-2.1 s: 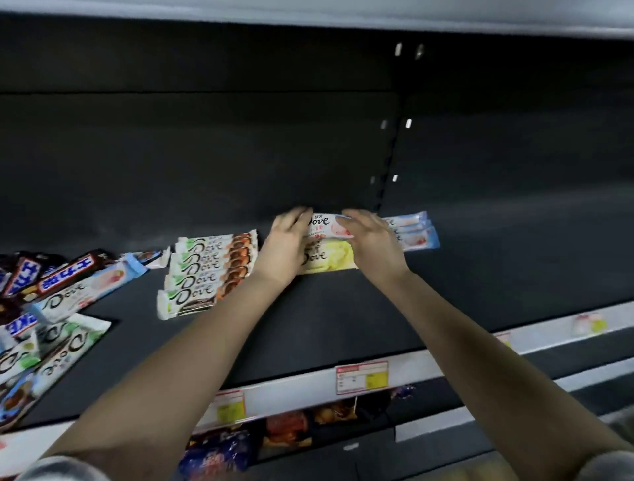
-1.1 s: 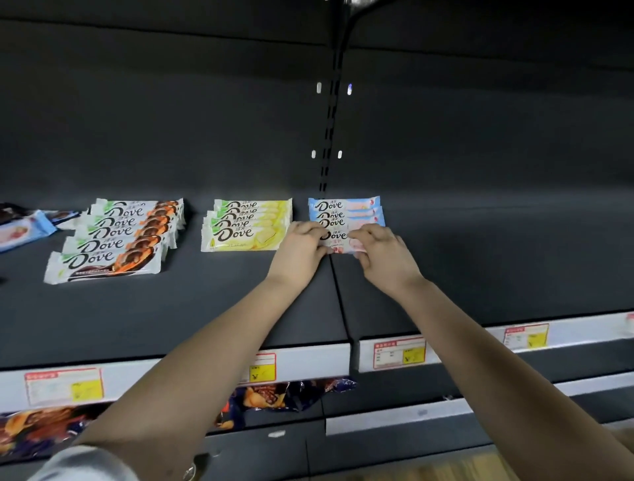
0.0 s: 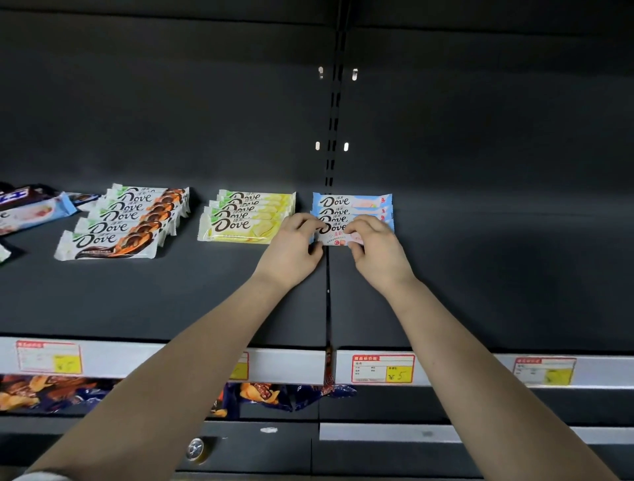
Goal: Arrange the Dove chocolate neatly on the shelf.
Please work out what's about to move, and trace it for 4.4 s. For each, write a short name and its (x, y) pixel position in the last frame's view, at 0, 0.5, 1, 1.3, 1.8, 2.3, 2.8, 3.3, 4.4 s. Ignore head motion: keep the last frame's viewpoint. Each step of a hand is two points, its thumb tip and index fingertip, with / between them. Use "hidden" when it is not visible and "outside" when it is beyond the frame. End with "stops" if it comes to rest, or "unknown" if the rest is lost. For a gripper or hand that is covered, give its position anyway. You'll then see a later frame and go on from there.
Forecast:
pink and blue Dove bar: (345, 234) (344, 233) (347, 233) (348, 233) (349, 232) (348, 231) (358, 231) stops
pink and blue Dove bar: (34, 213) (34, 213) (34, 213) (34, 213) (34, 213) (34, 213) (34, 213) (34, 213) outside
left hand: (316, 242)/(324, 224) (318, 242)/(321, 225) (316, 242)/(316, 222) (318, 239)/(313, 215) (319, 241)/(310, 204) (311, 236)/(300, 193) (168, 222)/(149, 176) outside outside
right hand: (354, 241)/(347, 229) (349, 242)/(342, 228) (352, 244)/(342, 229) (352, 243)/(345, 225) (351, 243)/(344, 225) (340, 237)/(332, 222) (177, 207)/(181, 168) (8, 207)/(6, 165) (29, 191)/(4, 161)

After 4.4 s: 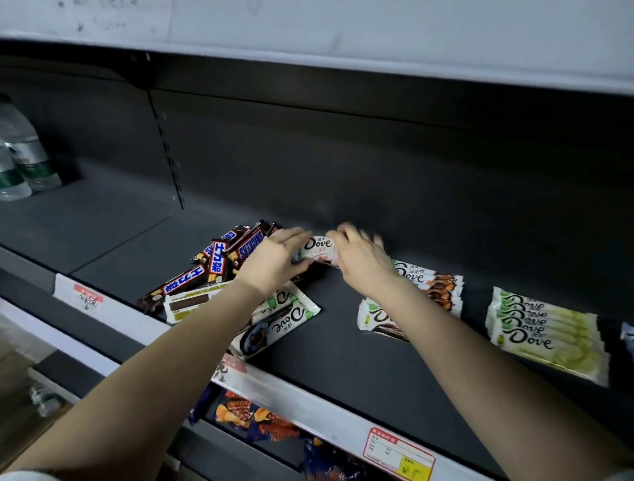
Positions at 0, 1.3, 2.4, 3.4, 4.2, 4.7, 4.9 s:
pink and blue Dove bar: (320, 248) outside outside outside stops
left hand: (307, 263)/(306, 235) outside outside (620, 359)/(588, 311) (320, 271)/(309, 240) (264, 259)/(266, 232) (278, 252)/(284, 231)
right hand: (338, 255)/(328, 226) outside outside outside (338, 276)/(341, 239) (296, 259)/(299, 226) (318, 255)/(320, 221)

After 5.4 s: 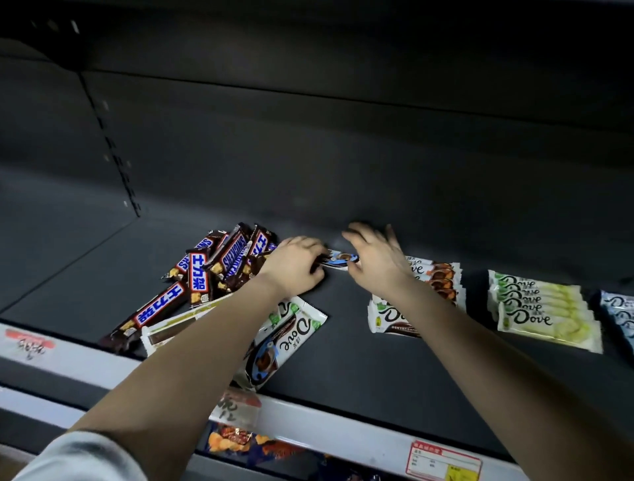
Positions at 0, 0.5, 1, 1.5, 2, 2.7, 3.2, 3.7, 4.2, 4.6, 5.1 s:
white Dove bar with brown and blue swirl: (337, 260) (335, 259) (336, 254) (443, 258) (626, 317) outside outside outside outside outside outside
left hand: (322, 266)/(327, 248) (328, 265)/(323, 246) (322, 268)/(322, 244) (411, 262)/(418, 229) (576, 323)/(583, 288) outside outside outside outside outside outside
right hand: (348, 258)/(343, 229) (337, 265)/(347, 253) (341, 264)/(346, 239) (452, 280)/(461, 247) outside outside outside outside outside outside outside

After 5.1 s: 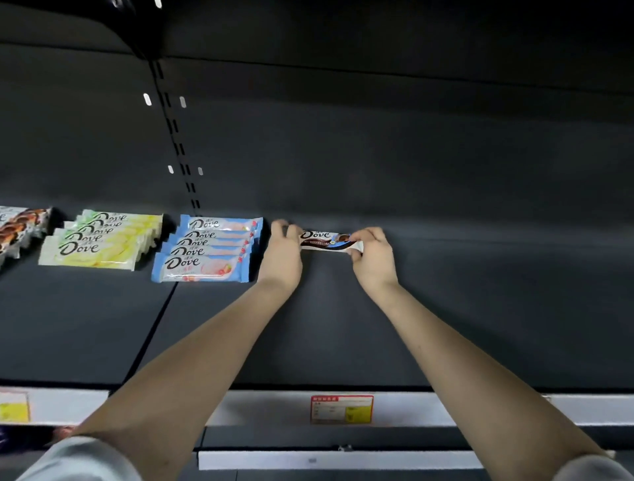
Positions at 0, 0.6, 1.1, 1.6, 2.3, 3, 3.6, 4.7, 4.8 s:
left hand: (286, 251)/(297, 231) (295, 242)/(297, 225) (296, 240)/(300, 236) (303, 246)/(301, 222) (209, 225)/(202, 183) outside outside outside outside
right hand: (357, 251)/(351, 241) (359, 247)/(351, 236) (358, 245)/(349, 235) (345, 245)/(343, 225) (251, 234)/(263, 186) outside outside outside outside

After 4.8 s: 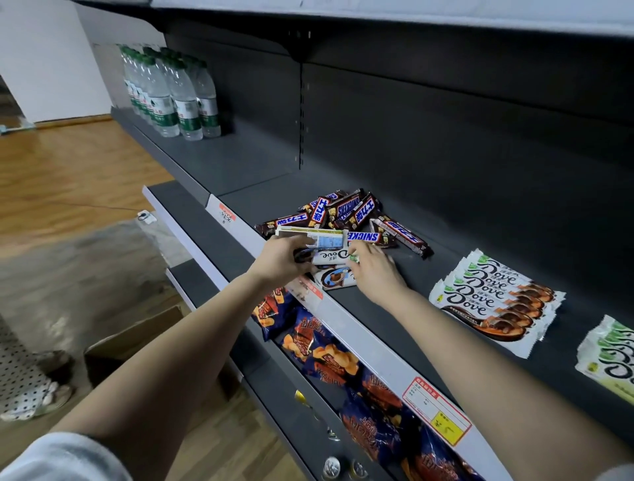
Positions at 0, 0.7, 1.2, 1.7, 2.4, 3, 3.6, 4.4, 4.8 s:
white Dove bar with brown and blue swirl: (327, 256) (428, 235) outside outside outside outside outside outside outside
left hand: (318, 268)/(312, 240) (419, 240)/(395, 206) (627, 314)/outside outside outside outside outside outside outside
right hand: (350, 261)/(350, 252) (421, 257)/(446, 245) (617, 349)/(633, 303) outside outside outside outside outside outside

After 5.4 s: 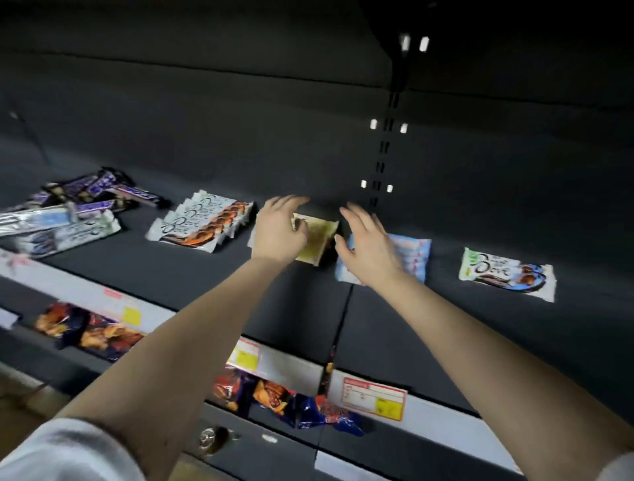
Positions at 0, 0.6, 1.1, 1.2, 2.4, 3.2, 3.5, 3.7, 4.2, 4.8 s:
white Dove bar with brown and blue swirl: (74, 236) (74, 236) (74, 236) (74, 236) (87, 226) (355, 239) (452, 274) (490, 289) (513, 300) (500, 304)
left hand: (297, 223)/(304, 200) (158, 222)/(167, 201) (65, 228)/(71, 205) (48, 229)/(53, 204) (84, 235)/(83, 216) (341, 244)/(349, 216) (433, 276)/(446, 248) (468, 292)/(481, 265) (492, 302)/(497, 274) (480, 308)/(487, 278)
right hand: (337, 235)/(345, 212) (212, 227)/(219, 204) (120, 226)/(125, 200) (105, 228)/(110, 202) (92, 233)/(108, 210) (357, 247)/(373, 225) (454, 284)/(475, 260) (494, 299)/(515, 275) (519, 309)/(532, 282) (507, 312)/(516, 286)

